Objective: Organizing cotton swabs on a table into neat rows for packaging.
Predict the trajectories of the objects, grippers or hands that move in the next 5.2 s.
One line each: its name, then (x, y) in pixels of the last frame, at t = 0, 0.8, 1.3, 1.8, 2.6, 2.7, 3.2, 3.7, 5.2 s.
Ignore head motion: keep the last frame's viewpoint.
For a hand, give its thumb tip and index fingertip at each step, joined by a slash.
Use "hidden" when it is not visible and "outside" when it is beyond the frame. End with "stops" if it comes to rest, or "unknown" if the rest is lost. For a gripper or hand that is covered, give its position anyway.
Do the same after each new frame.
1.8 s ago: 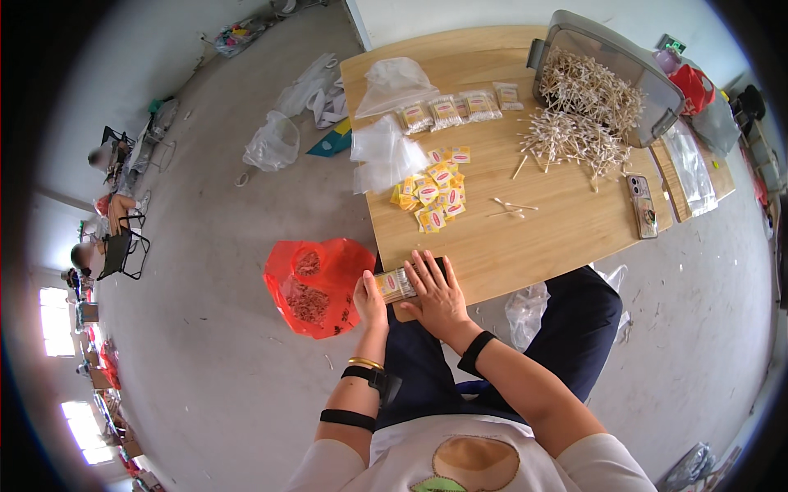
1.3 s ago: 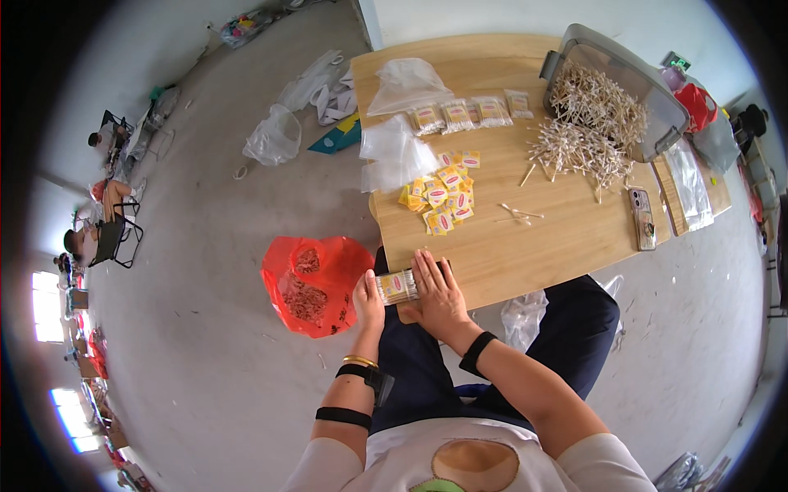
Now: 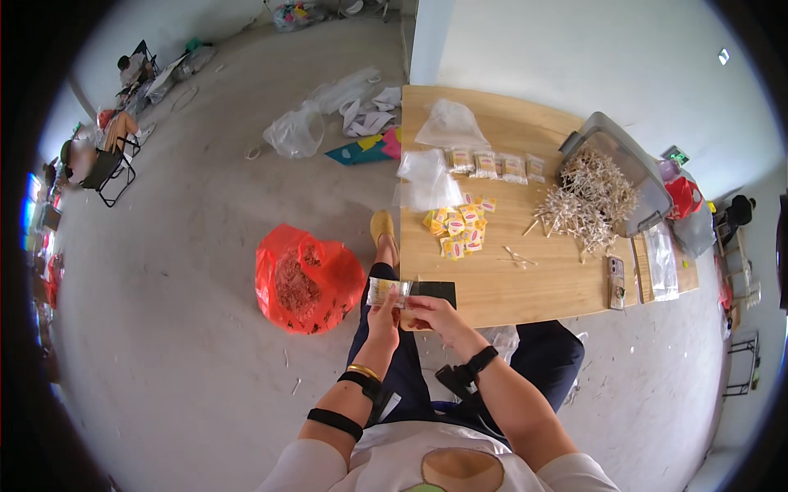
clear swab packet with yellow label: (388, 293) (369, 304) (439, 359) (483, 376) (495, 363) (495, 363) (504, 371) (508, 367) (499, 312)
left hand: (393, 289)/(389, 288) (367, 302)/(377, 287) (445, 353)/(445, 329) (471, 362)/(474, 339) (488, 360)/(486, 333) (489, 359)/(487, 328) (489, 344)/(486, 335) (491, 341)/(490, 335) (480, 302)/(472, 302)
right hand: (412, 312)/(406, 300) (401, 305)/(400, 285) (468, 354)/(460, 335) (501, 363)/(497, 353) (507, 342)/(501, 330) (508, 341)/(503, 331) (515, 339)/(508, 327) (522, 336)/(515, 324) (507, 301)/(502, 301)

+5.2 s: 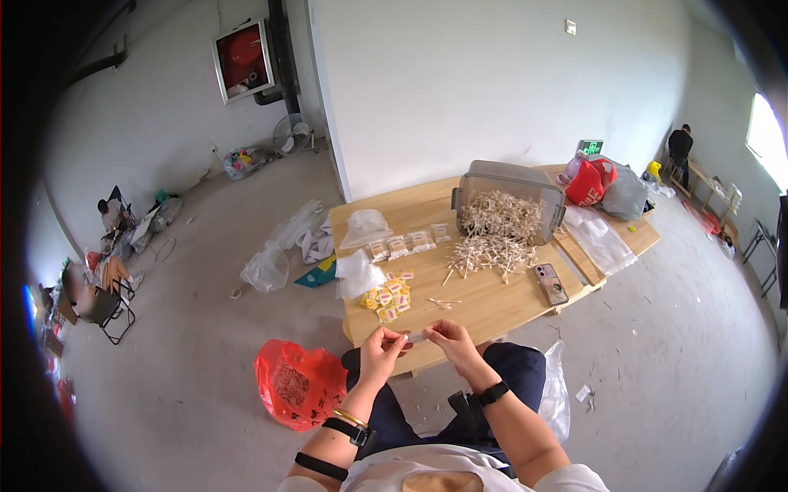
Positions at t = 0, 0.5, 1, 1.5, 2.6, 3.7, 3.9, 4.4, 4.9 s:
clear swab packet with yellow label: (415, 337) (418, 356) (418, 356) (421, 333) (444, 236) stops
left hand: (405, 337)/(400, 339) (417, 352)/(407, 356) (422, 358)/(412, 356) (418, 340)/(413, 336) (417, 358)/(410, 359) stops
right hand: (425, 330)/(424, 332) (424, 353)/(433, 355) (424, 353)/(430, 356) (429, 344)/(429, 344) (437, 247)/(444, 245) (394, 271)/(393, 250) (405, 261)/(408, 240) (442, 235)/(442, 230) (441, 233)/(443, 235)

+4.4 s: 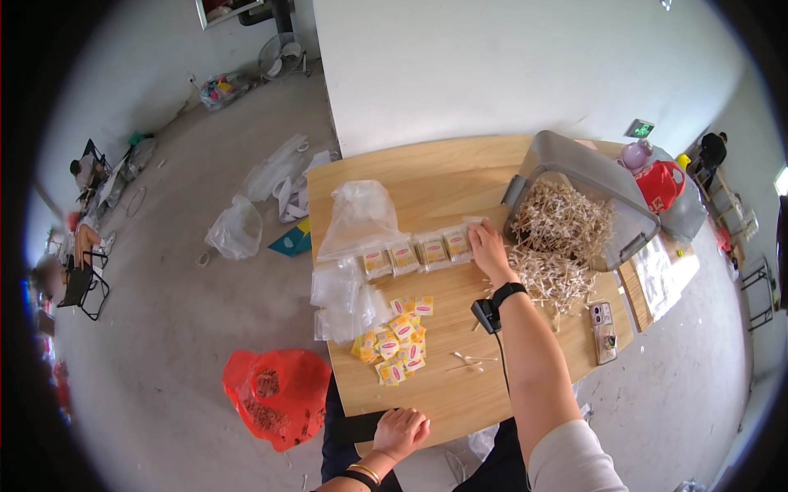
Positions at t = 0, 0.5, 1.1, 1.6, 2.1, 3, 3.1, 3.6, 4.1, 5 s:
empty clear zip bag: hidden hidden (352, 281) (360, 294) (374, 338) (431, 369) (431, 369) (441, 375) hidden hidden
left hand: (426, 421)/(419, 424) (427, 420)/(421, 422) (433, 416)/(426, 417) (431, 415)/(424, 418) (344, 353)/(361, 343) (311, 287)/(290, 291) (305, 290)/(295, 295) (314, 294)/(304, 298) (506, 484)/(512, 434) outside
right hand: (472, 231)/(472, 221) (475, 234)/(476, 234) (360, 294)/(376, 287) (378, 286)/(389, 287) (397, 331)/(403, 328) (457, 369)/(456, 371) (456, 370)/(455, 371) (461, 376)/(460, 376) (452, 423)/(455, 404) (450, 463)/(448, 456)

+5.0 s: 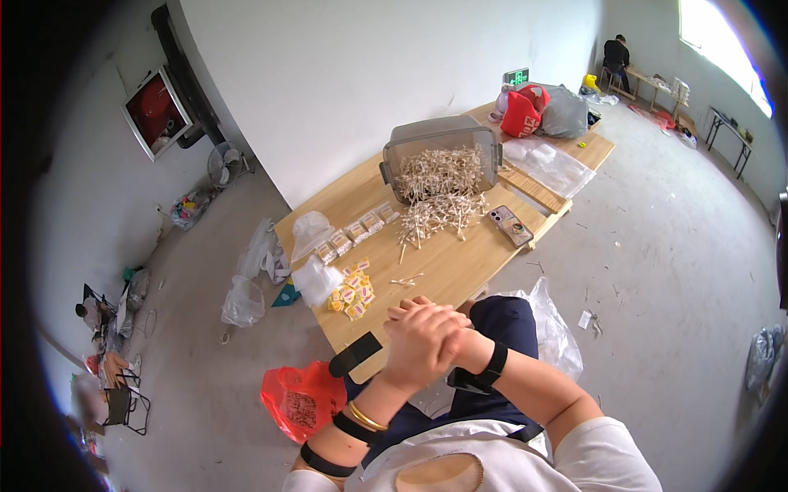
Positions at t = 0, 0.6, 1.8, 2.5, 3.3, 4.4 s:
empty clear zip bag: hidden hidden (436, 358) (423, 331) (426, 343) (329, 385)
left hand: (460, 332)/(465, 321) (450, 351)/(446, 314) (433, 362)/(435, 361) (424, 338)/(429, 344) (439, 357)/(420, 311) (341, 391)/(322, 376)
right hand: (395, 333)/(389, 326) (436, 332)/(434, 322) (442, 349)/(444, 352) (426, 340)/(435, 338) (432, 332)/(438, 335) (438, 328)/(438, 337)

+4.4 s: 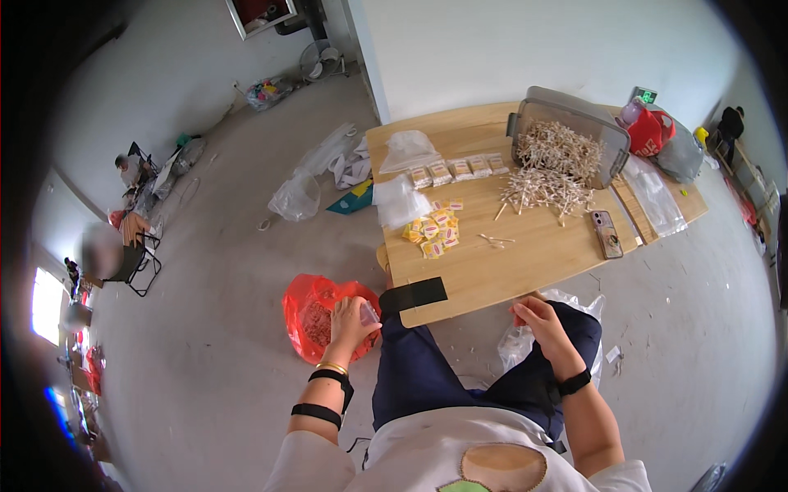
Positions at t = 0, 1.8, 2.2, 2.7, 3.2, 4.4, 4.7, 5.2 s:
empty clear zip bag: (367, 315) (400, 301) (404, 296) (395, 301) stops
wooden cotton swab: hidden hidden hidden hidden (496, 218) (510, 219) (536, 252) hidden
left hand: (377, 326)/(364, 303) (401, 316)/(397, 289) (437, 309)/(427, 273) (492, 285)/(483, 253) stops
right hand: (516, 304)/(511, 312) (502, 320)/(497, 326) (512, 303)/(509, 305) (515, 266)/(516, 263) (504, 252)/(505, 248) (513, 221)/(514, 219) (535, 253)/(537, 248) (536, 236)/(538, 231)

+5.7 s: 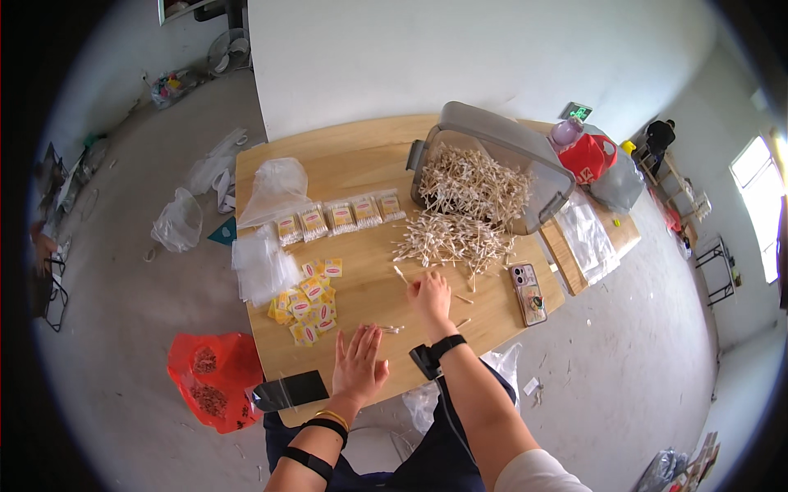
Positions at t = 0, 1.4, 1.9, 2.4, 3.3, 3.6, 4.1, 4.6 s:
small bunch of cotton swabs: (385, 328) (382, 335) (383, 335) (383, 336) (384, 336) (378, 335) (370, 331) hidden
right hand: (408, 287)/(415, 287) (401, 297)/(410, 281) (395, 305)/(401, 296) (400, 307)/(403, 304) (393, 306)/(395, 302) (379, 311)/(381, 309) (375, 311)/(376, 307) (385, 319)/(387, 315)

